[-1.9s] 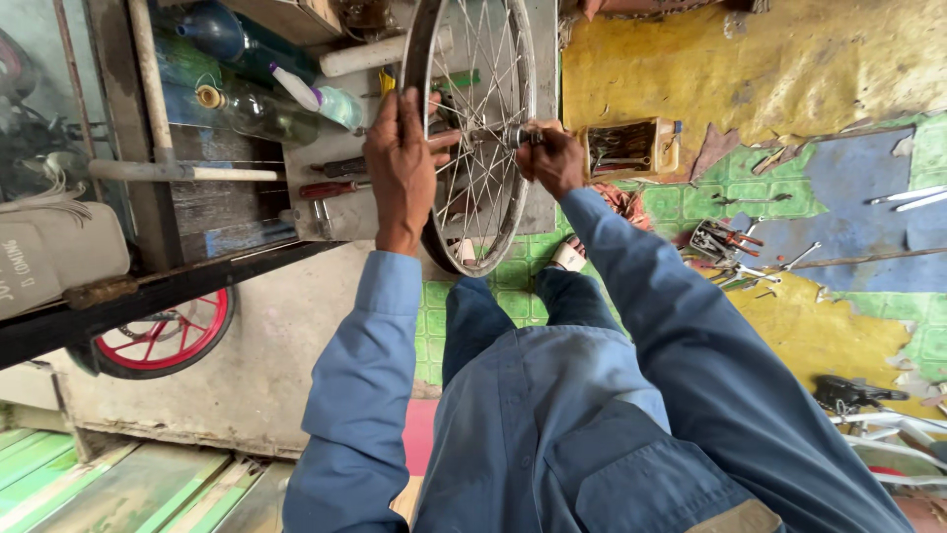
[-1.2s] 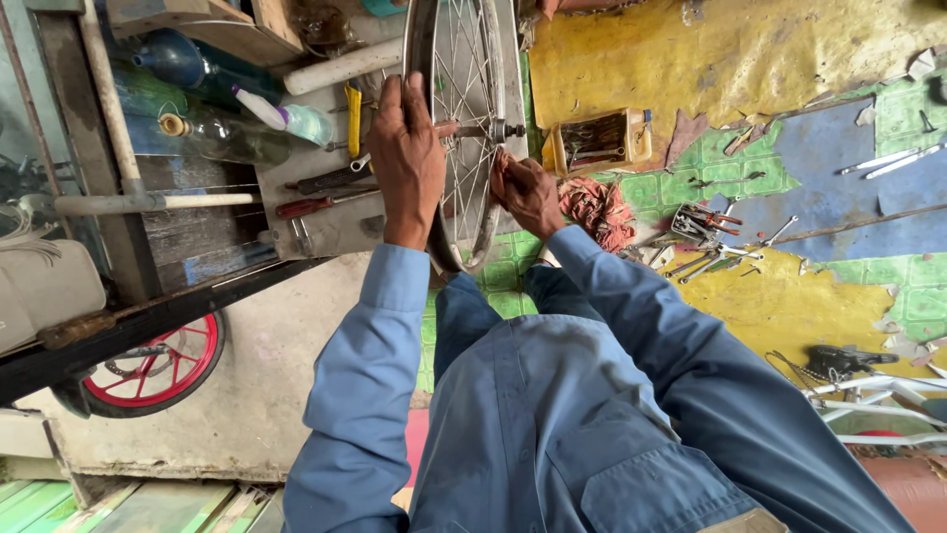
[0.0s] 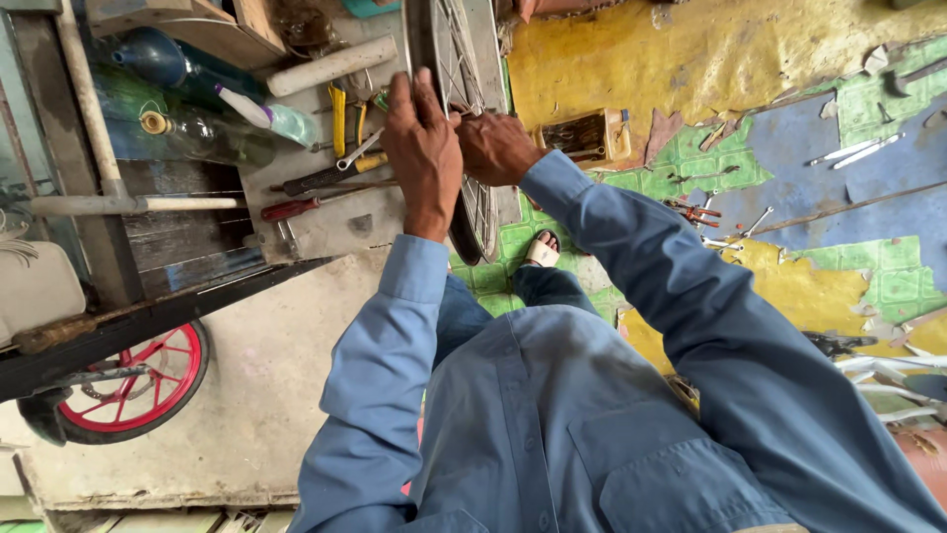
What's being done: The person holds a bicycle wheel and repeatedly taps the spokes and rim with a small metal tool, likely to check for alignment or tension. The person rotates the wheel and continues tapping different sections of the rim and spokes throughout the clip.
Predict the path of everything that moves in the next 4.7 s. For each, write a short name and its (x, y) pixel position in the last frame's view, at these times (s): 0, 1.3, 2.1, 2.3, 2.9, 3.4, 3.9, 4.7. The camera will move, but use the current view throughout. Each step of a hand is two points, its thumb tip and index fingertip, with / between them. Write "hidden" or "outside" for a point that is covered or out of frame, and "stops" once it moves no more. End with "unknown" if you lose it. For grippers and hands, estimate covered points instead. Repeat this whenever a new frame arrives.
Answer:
spoked metal bicycle wheel: (451, 110) (409, 138) (392, 152) (389, 152) (378, 163) (405, 162) (453, 164) (428, 148)
small stained orange rag: hidden (473, 172) (453, 186) (451, 186) (473, 191) (532, 208) (506, 182) (526, 197)
left hand: (427, 73)/(428, 93) (316, 130)/(341, 119) (287, 163)/(320, 161) (285, 171)/(318, 169) (268, 192)/(298, 192) (325, 202)/(351, 185) (422, 229)/(434, 237) (364, 170)/(386, 161)
right hand: (453, 158)/(465, 143) (460, 196)/(453, 163) (428, 208)/(420, 195) (433, 213)/(422, 200) (494, 206)/(486, 205) (552, 189)/(541, 185) (521, 168)/(508, 151) (527, 188)/(522, 173)

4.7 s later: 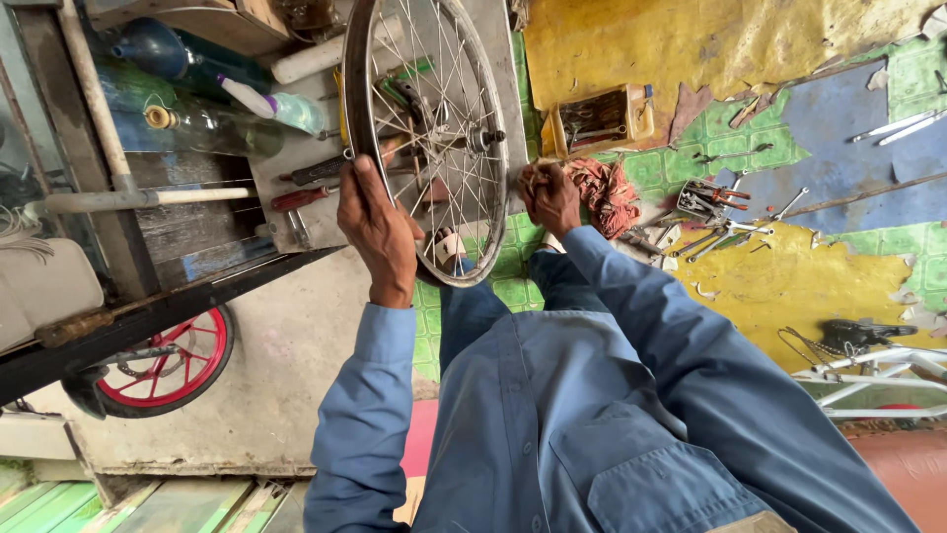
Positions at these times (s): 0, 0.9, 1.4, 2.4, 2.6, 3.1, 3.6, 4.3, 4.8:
spoked metal bicycle wheel: (429, 139) (428, 130) (428, 126) (439, 114) (431, 116) (430, 125) (453, 132) (490, 123) (482, 126)
small stained orange rag: (539, 184) (514, 185) (502, 211) (448, 254) (492, 217) (448, 233) (474, 250) (552, 211) (530, 212)
left hand: (361, 165)/(386, 153) (390, 117)/(393, 118) (387, 94)/(390, 105) (405, 73)/(395, 85) (384, 76)/(378, 89) (391, 91)/(384, 103) (441, 116)/(426, 119) (497, 150)/(451, 168) (486, 140)/(455, 193)
right hand: (539, 174)/(535, 159) (516, 160)/(504, 149) (498, 208)/(492, 201) (470, 264)/(459, 238) (489, 218)/(489, 217) (464, 242)/(442, 219) (489, 243)/(471, 230) (567, 211)/(557, 192) (540, 218)/(533, 198)

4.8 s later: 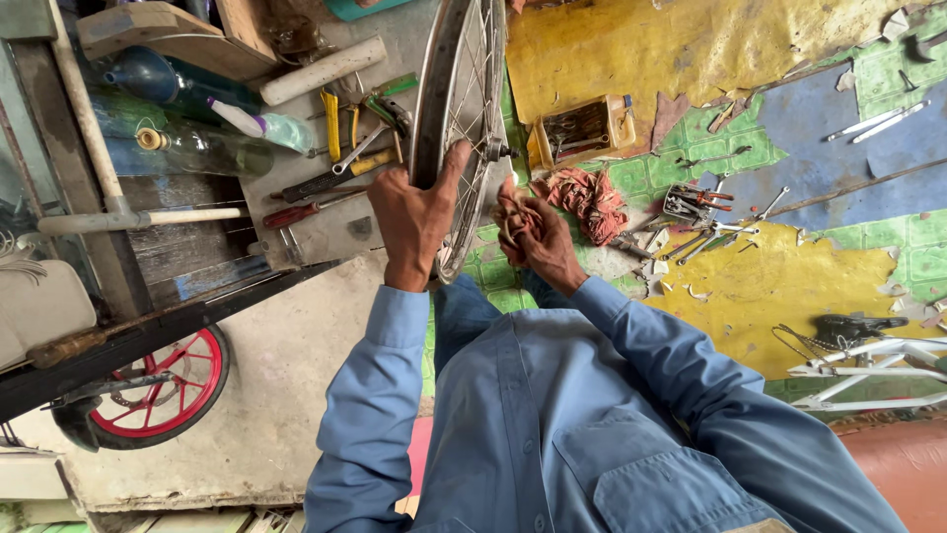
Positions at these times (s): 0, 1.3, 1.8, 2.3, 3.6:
spoked metal bicycle wheel: (459, 133) (335, 148) (92, 5) outside outside
small stained orange rag: (515, 219) (519, 182) (470, 172) (433, 130) (363, 70)
left hand: (464, 147)/(438, 200) (318, 174)/(318, 176) outside outside (487, 112)/(445, 25)
right hand: (524, 224)/(517, 205) (525, 161)/(532, 159) (454, 156)/(460, 132) (419, 112)/(426, 67) (462, 95)/(450, 77)

